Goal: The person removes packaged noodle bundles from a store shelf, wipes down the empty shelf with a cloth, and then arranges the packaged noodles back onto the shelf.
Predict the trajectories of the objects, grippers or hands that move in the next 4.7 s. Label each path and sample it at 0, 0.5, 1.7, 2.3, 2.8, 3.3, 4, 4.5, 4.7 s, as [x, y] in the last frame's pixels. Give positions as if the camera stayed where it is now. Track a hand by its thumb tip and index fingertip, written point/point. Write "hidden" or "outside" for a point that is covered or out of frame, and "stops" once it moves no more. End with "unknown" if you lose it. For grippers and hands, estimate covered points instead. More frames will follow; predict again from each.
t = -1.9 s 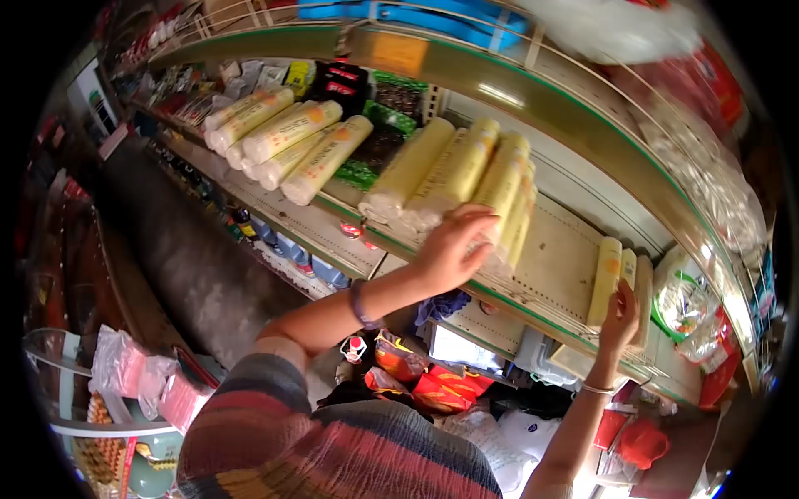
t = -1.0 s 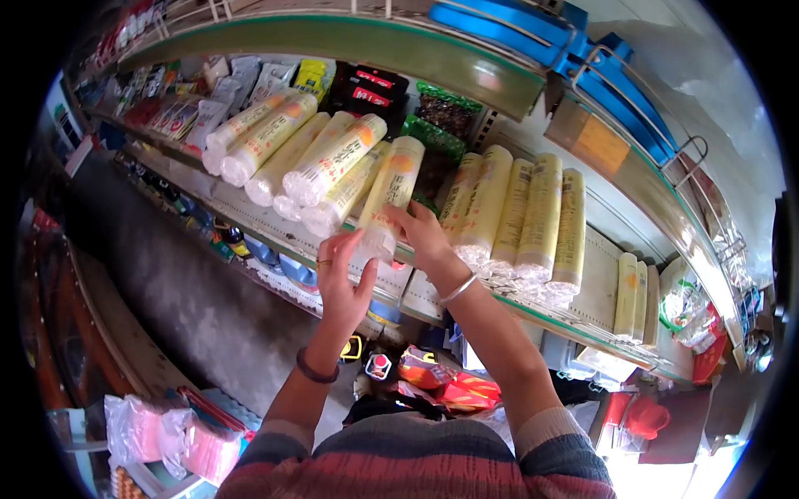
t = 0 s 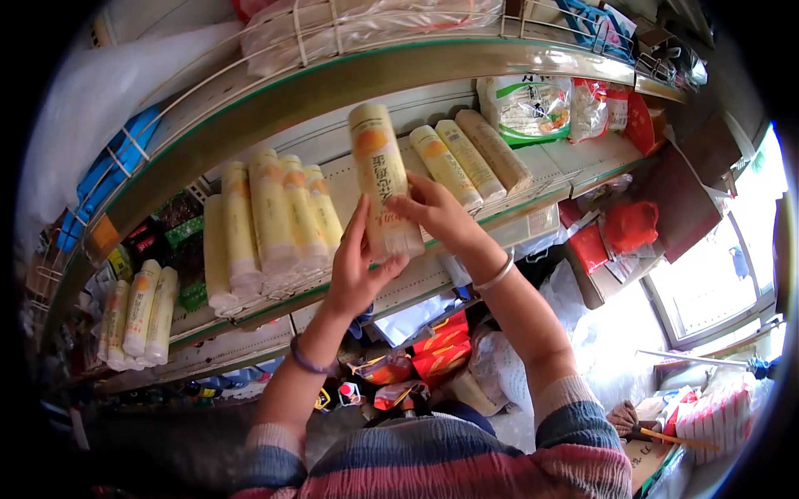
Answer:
yellow noodle bundle: [385, 181] [413, 172] [410, 164] [416, 175] stops
yellow noodle bundle: [141, 306] [141, 306] [141, 306] [141, 306] [141, 306] [144, 299] [157, 304] [343, 178] [379, 164]
left hand: [403, 258]/[369, 199] [425, 190]/[400, 172] [448, 204]/[431, 192] [169, 334]/[151, 324] [146, 347]/[115, 342] [148, 334]/[126, 322] [158, 367]/[137, 334] [339, 233]/[332, 201] [377, 198]/[376, 177]
right hand: [390, 202]/[389, 189] [418, 182]/[425, 178] [431, 190]/[436, 186] [322, 182]/[308, 169] [150, 343]/[154, 339] [134, 308]/[141, 320] [151, 341]/[162, 323] [353, 224]/[356, 220] [384, 197]/[393, 199]

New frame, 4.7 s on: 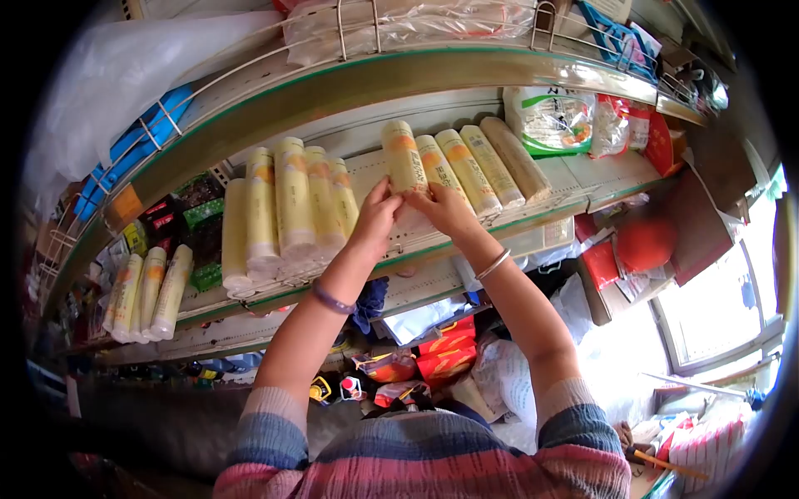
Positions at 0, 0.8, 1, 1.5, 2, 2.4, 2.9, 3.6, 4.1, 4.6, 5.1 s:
yellow noodle bundle: [404, 162] [409, 183] stops
yellow noodle bundle: [172, 291] [172, 291] [172, 291] [172, 291] [172, 291] [173, 292] [172, 292] [246, 297] [382, 177] [376, 189] [384, 191]
left hand: [401, 194]/[401, 175] [414, 212]/[414, 190] [418, 214]/[415, 193] [383, 239]/[385, 212] [169, 336]/[140, 331] [171, 330]/[147, 325] [170, 339]/[158, 330] [296, 390]/[228, 324] [377, 198]/[385, 188] [370, 176]/[387, 185] [374, 177]/[391, 186]
right hand: [407, 195]/[415, 197] [418, 212]/[432, 212] [423, 210]/[431, 202] [426, 218]/[425, 205] [217, 332]/[202, 318] [179, 318]/[175, 307] [162, 298]/[178, 286] [260, 318]/[255, 281] [383, 187]/[397, 174] [387, 204]/[383, 190] [400, 216]/[396, 207]

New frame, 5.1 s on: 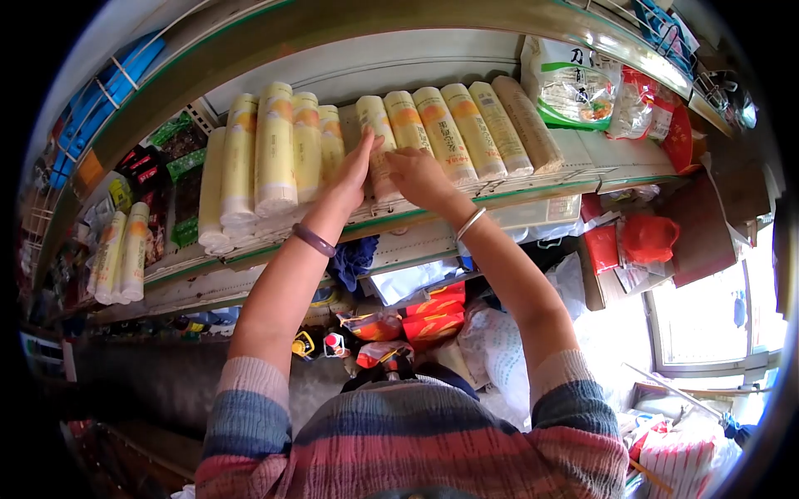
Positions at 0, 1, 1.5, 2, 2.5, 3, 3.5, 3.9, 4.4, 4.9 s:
yellow noodle bundle: [134, 252] [134, 252] [134, 252] [135, 255] [137, 287] [291, 207] [398, 121] [394, 133] stops
left hand: [367, 128]/[386, 139] [404, 176]/[400, 158] [132, 297]/[110, 298] [134, 300]/[120, 299] [148, 341]/[125, 315] [308, 321]/[260, 259] [404, 185]/[385, 132] [387, 155]/[382, 149] [410, 188]/[380, 140] [409, 186]/[380, 138]
right hand: [393, 172]/[390, 162] [397, 181]/[389, 163] [164, 265]/[156, 253] [127, 265]/[140, 263] [137, 292]/[146, 297] [307, 250]/[298, 231] [399, 140]/[407, 136] [392, 153]/[413, 139] [399, 145]/[413, 124] [398, 144]/[412, 122]

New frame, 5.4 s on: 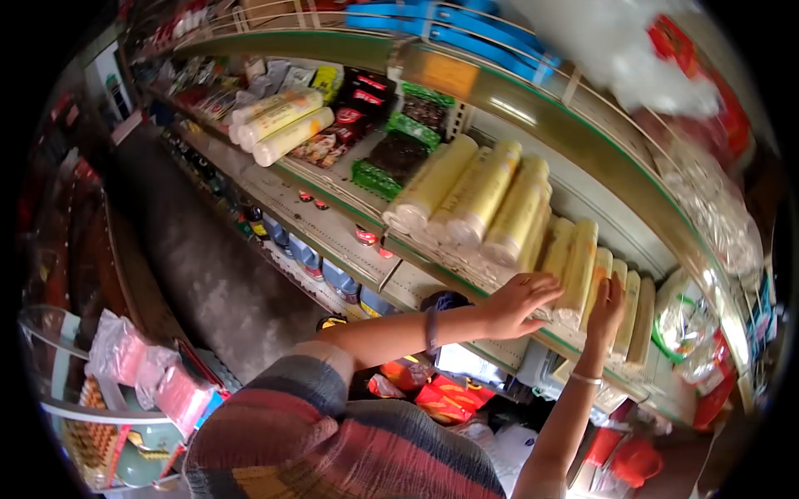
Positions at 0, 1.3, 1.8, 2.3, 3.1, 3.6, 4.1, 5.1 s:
yellow noodle bundle: [293, 135] [300, 143] [319, 141] [449, 216] [610, 292] [602, 283] [600, 286] [606, 277]
left hand: [543, 321]/[561, 289] [288, 161]/[275, 158] [303, 171]/[293, 154] [432, 314]/[423, 229] [591, 307]/[595, 276] [580, 301]/[581, 264] [572, 324]/[592, 271] [573, 327]/[588, 294]
right hand: [604, 282]/[614, 271] [293, 136]/[306, 139] [316, 139]/[330, 140] [458, 254]/[472, 221] [619, 306]/[621, 297] [594, 296]/[619, 287] [592, 302]/[613, 286] [594, 303]/[607, 295]

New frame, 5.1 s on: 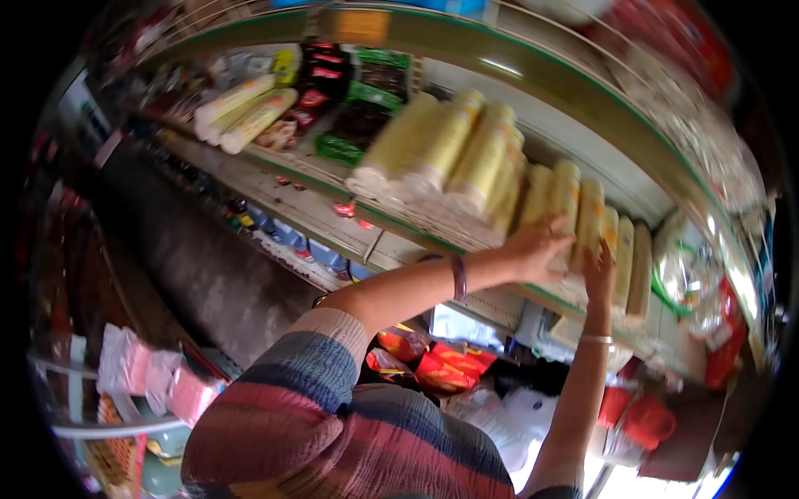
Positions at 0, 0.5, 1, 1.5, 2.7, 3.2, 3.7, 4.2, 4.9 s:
yellow noodle bundle: [258, 120] [258, 120] [265, 119] [270, 123] [623, 242] [610, 244] [613, 236] [617, 237] [611, 247]
left hand: [558, 275]/[570, 239] [268, 158]/[245, 136] [241, 136]/[222, 126] [242, 129]/[243, 124] [617, 261]/[621, 238] [605, 261]/[615, 248] [602, 288]/[617, 258] [597, 283]/[616, 260] [507, 278]/[527, 263]
right hand: [582, 251]/[597, 242] [340, 172]/[337, 148] [255, 127]/[268, 134] [256, 120]/[260, 123] [638, 270]/[633, 257] [616, 267]/[625, 257] [610, 266]/[616, 259] [613, 270]/[618, 262] [623, 276]/[625, 273]

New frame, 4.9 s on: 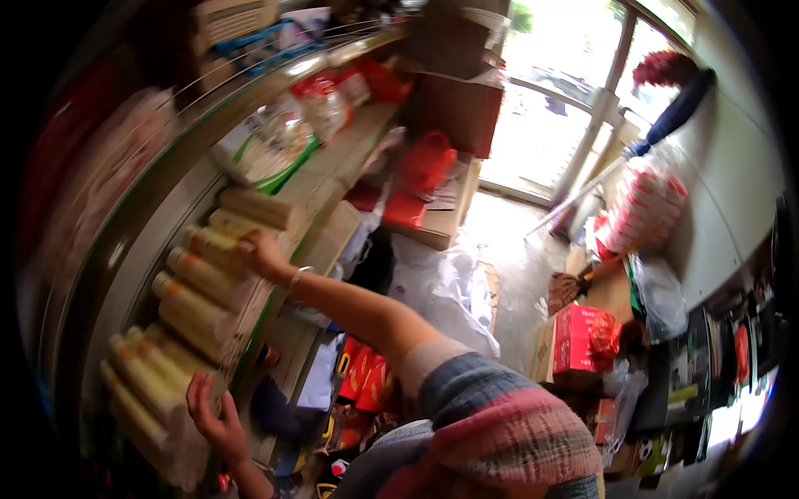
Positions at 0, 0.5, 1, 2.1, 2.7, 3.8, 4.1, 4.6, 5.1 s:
yellow noodle bundle: hidden hidden hidden outside [185, 294] [183, 289] [179, 291] [138, 379] hidden
left hand: [222, 395]/[207, 377] outside unknown
right hand: [239, 247]/[240, 240] outside outside unknown

